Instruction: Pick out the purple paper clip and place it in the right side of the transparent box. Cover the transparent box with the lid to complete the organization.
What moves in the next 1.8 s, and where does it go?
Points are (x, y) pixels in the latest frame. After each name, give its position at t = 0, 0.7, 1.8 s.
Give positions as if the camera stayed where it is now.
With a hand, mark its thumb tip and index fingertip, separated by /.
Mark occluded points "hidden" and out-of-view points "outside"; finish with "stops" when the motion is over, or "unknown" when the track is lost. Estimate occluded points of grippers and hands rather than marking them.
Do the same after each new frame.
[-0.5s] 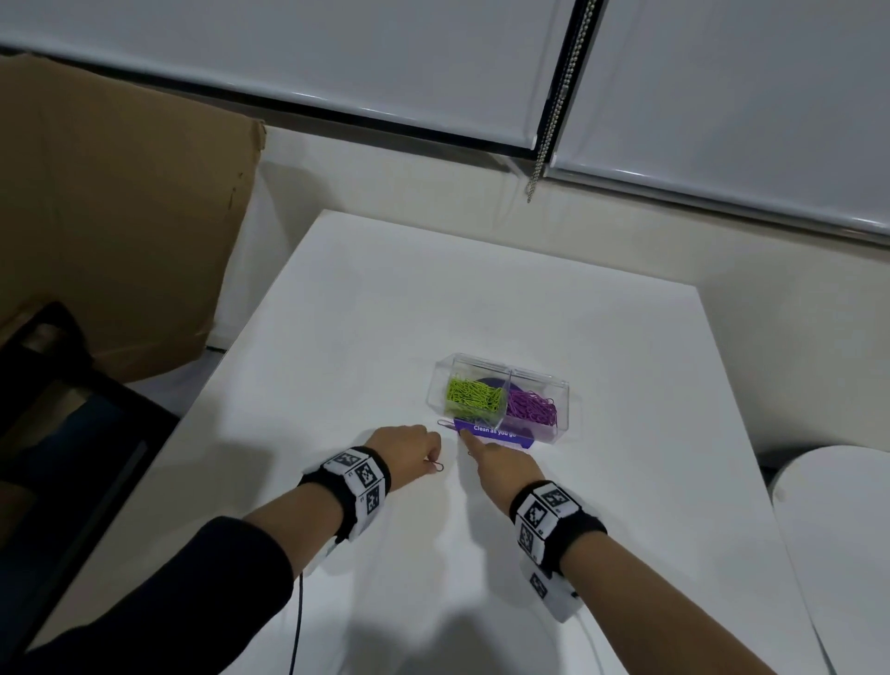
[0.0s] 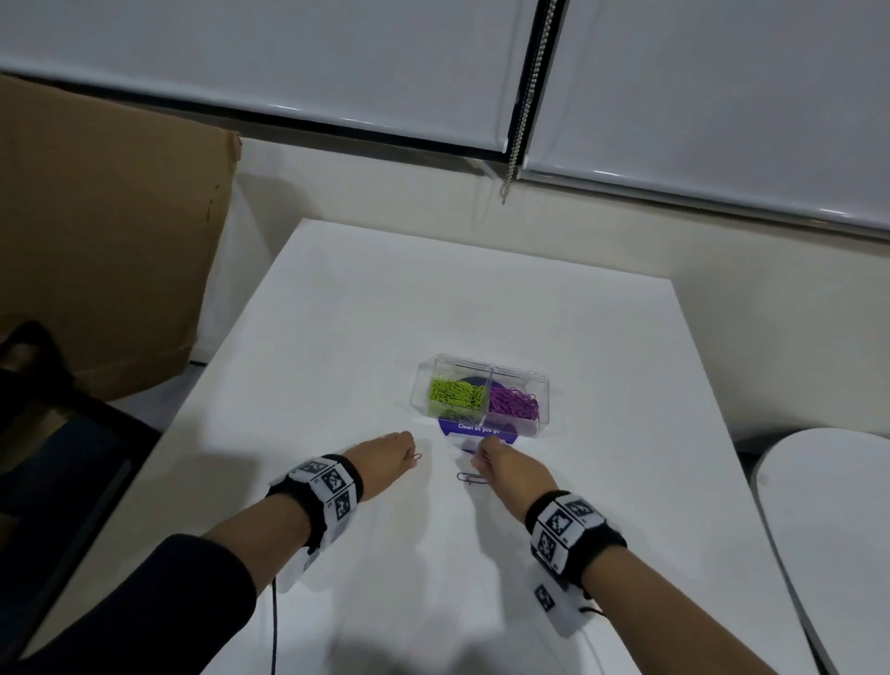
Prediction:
purple paper clip: (416, 455) (432, 424) hidden
purple paper clip: (467, 448) (540, 413) hidden
left hand: (415, 453)/(406, 459) (439, 426)/(434, 429) (447, 351)/(433, 336)
right hand: (475, 455)/(483, 458) (535, 414)/(533, 421) (541, 366)/(533, 376)

